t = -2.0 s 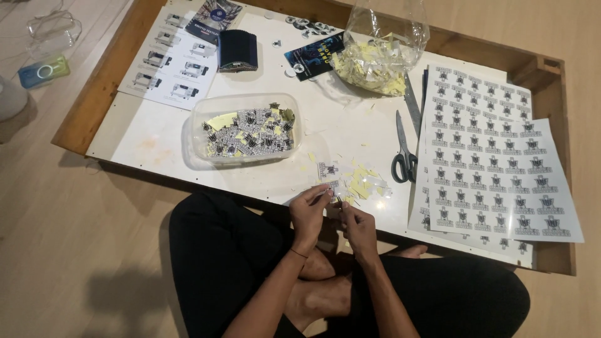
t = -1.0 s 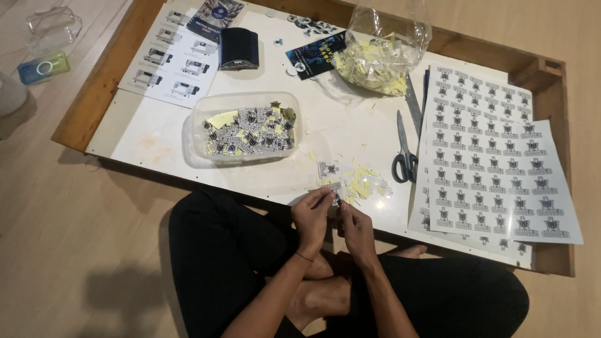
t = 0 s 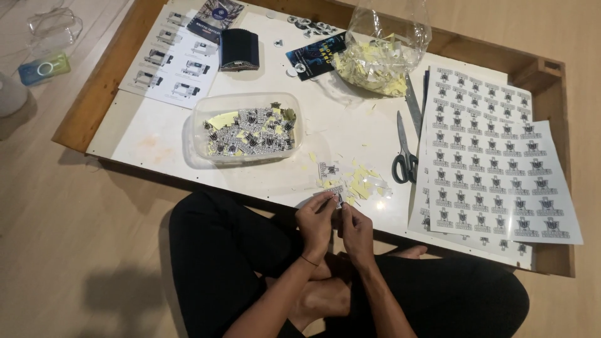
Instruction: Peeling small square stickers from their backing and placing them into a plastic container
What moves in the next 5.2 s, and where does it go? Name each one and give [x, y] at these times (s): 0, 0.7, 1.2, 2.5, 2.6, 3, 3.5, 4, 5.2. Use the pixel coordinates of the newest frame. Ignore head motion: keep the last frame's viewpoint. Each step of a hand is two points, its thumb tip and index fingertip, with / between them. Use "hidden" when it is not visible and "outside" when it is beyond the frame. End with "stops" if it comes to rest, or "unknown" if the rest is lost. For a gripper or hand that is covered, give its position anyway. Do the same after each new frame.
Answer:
small dark cutting tool: [341, 208] [359, 202] [347, 203] [355, 204] [357, 206] [355, 201] [348, 204] stops
left hand: [339, 198]/[333, 192] [341, 201]/[346, 197] [330, 189]/[324, 180] [331, 192]/[330, 186] [336, 196]/[338, 189] [345, 199]/[343, 192] [340, 194]/[336, 186] [341, 196]/[337, 188] [339, 201]/[337, 186]
right hand: [344, 203]/[333, 226] [349, 205]/[348, 201] [354, 205]/[340, 207] [347, 205]/[345, 202] [345, 204]/[348, 200] [359, 200]/[349, 195] [351, 206]/[346, 197] [351, 204]/[344, 196] [347, 203]/[345, 228]

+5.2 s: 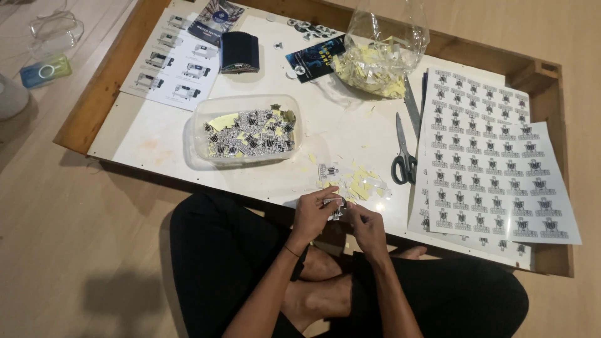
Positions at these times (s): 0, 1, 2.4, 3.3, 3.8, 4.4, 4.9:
small black-and-white logo sticker: [335, 207] [336, 209] [330, 202] [331, 196] [333, 198] [335, 200] [344, 194]
small dark cutting tool: [346, 208] [354, 205] [344, 205] [344, 204] [344, 207] [348, 204] [357, 201]
left hand: [339, 202]/[337, 187] [343, 200]/[328, 178] [339, 197]/[335, 190] [341, 197]/[331, 193] [342, 201]/[331, 194] [341, 203]/[332, 199] [343, 200]/[338, 197]
right hand: [347, 204]/[345, 229] [345, 209]/[343, 207] [351, 206]/[346, 201] [352, 205]/[342, 204] [347, 205]/[350, 230] [355, 203]/[345, 214] [344, 202]/[344, 208]

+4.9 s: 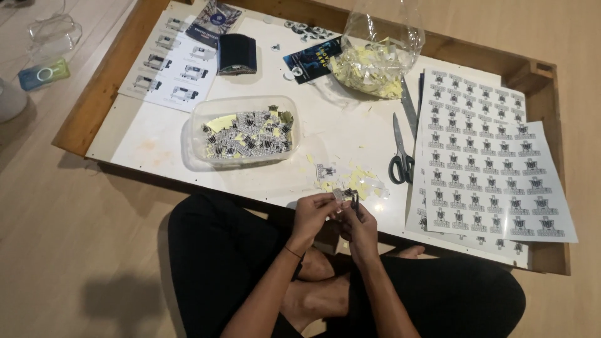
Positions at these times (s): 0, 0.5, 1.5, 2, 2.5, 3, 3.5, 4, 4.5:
small black-and-white logo sticker: [343, 195] [337, 191] [340, 194] [341, 196] [339, 192] [347, 202] [346, 210] [334, 192] [334, 190]
small dark cutting tool: [356, 202] [339, 207] [339, 210] [338, 210] [339, 209] [357, 206] [358, 203] [346, 206] [339, 206]
left hand: [342, 200]/[337, 198] [332, 195]/[329, 191] [332, 197]/[330, 194] [334, 197]/[333, 192] [333, 197]/[331, 191] [340, 206]/[342, 201] [345, 213]/[350, 202] [334, 198]/[335, 189] [336, 197]/[336, 186]
right hand: [343, 203]/[343, 208] [341, 208]/[332, 207] [341, 209]/[331, 214] [342, 209]/[336, 223] [344, 210]/[337, 223] [346, 210]/[344, 209] [349, 203]/[349, 202] [351, 205]/[340, 204] [342, 205]/[333, 205]

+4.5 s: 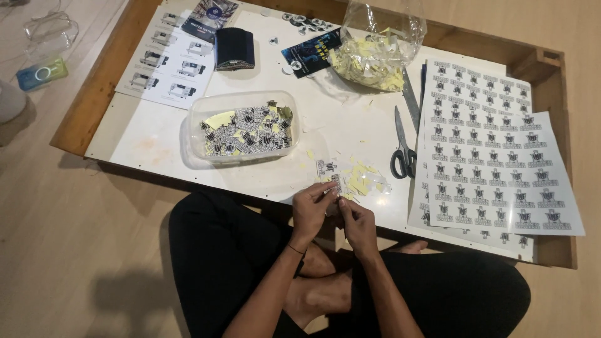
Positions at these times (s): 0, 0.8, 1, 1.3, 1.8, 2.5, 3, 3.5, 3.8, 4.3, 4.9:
right hand: [342, 201]/[333, 201] [343, 203]/[336, 199] [344, 203]/[334, 199] [344, 203]/[333, 201] [337, 199]/[330, 219] [347, 201]/[335, 211] [348, 199]/[336, 212] [348, 198]/[335, 206] [348, 198]/[336, 214] [350, 200]/[337, 205] [351, 198]/[341, 199]

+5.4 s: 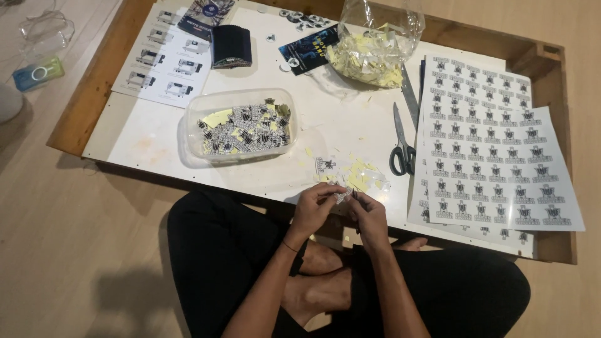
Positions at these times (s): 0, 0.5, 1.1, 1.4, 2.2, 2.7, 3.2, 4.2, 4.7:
small black-and-white logo sticker: [342, 195] [344, 189] [337, 181] stops
small dark cutting tool: [355, 196] [350, 201] [342, 196] [338, 198] stops
left hand: [335, 198]/[344, 189] [335, 191]/[338, 184] [332, 188]/[333, 176] [334, 189]/[335, 181] [331, 192]/[340, 180] [328, 192]/[338, 179] [324, 189]/[333, 178] [333, 189]/[337, 179] [333, 190]/[337, 179]
right hand: [347, 197]/[345, 196] [345, 202]/[343, 201] [347, 197]/[336, 202] [340, 198]/[332, 196] [334, 203]/[326, 208] [343, 200]/[334, 195] [344, 200]/[332, 199] stops

